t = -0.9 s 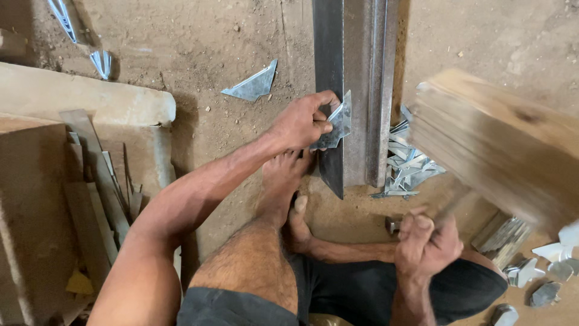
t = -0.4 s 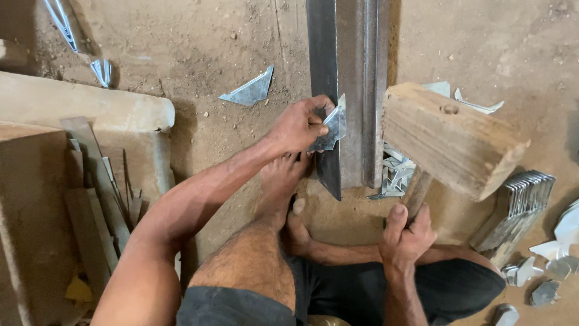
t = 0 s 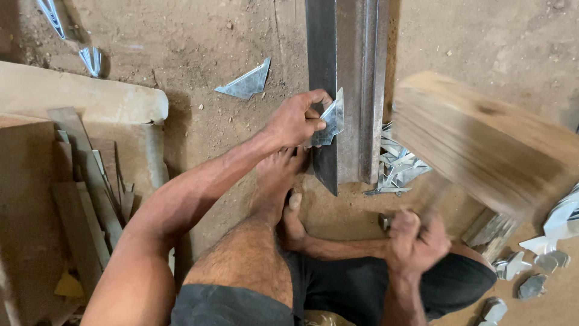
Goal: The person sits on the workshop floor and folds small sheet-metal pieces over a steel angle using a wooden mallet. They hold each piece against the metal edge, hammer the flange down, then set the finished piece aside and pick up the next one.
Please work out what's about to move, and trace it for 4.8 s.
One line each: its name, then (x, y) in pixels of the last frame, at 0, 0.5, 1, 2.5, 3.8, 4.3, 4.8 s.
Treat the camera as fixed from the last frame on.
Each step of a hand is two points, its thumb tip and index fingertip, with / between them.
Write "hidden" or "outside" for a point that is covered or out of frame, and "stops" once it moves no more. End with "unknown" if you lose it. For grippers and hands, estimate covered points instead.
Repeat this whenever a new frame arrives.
wooden mallet: (479, 149) (532, 270) (488, 160) (457, 111) (443, 108) (467, 133) (481, 138)
triangular sheet-metal piece: (330, 120) (330, 121) (332, 119) (332, 119) (329, 129) (370, 103) (364, 102)
left hand: (323, 126)/(330, 110) (324, 126)/(330, 110) (326, 126)/(330, 111) (326, 123)/(329, 112) (332, 126)/(323, 122) (368, 83)/(371, 75) (362, 91)/(355, 79)
right hand: (413, 212)/(405, 215) (431, 254)/(425, 237) (408, 212)/(397, 215) (399, 188)/(388, 195) (403, 182)/(381, 191) (425, 209)/(428, 200) (417, 198)/(429, 185)

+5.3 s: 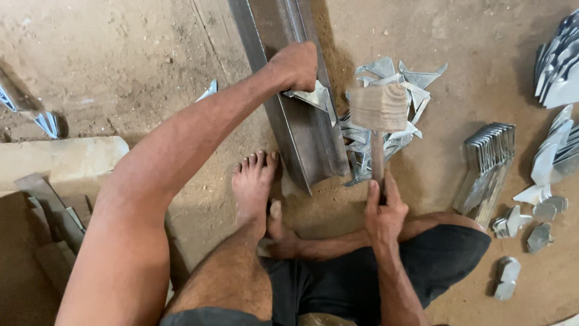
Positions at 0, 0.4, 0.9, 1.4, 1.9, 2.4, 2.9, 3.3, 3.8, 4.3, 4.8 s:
wooden mallet: (378, 110) (366, 130) (369, 129) (395, 140) (363, 119) (503, 186) (405, 133) (341, 91) (505, 205) (345, 96) (408, 90)
triangular sheet-metal piece: (317, 98) (300, 102) (274, 109) (276, 107) (275, 107) (277, 105) (278, 106) (277, 104) (284, 105) (280, 102) (284, 98)
left hand: (305, 84)/(305, 79) (309, 197)/(321, 182) (266, 112)/(261, 110) (265, 108)/(259, 104) (266, 108)/(258, 103) (268, 105)/(261, 105) (268, 104)/(262, 101) (270, 104)/(265, 104) (280, 106)/(265, 90) (281, 105)/(265, 91) (291, 109)/(280, 96)
right hand: (372, 185)/(385, 171) (347, 194)/(352, 180) (355, 173)/(375, 156) (358, 189)/(363, 186) (352, 179)/(361, 179) (400, 211)/(385, 200) (377, 178)/(361, 178) (374, 157)/(356, 175) (460, 214)/(404, 197) (369, 162)/(351, 178) (382, 157)/(363, 168)

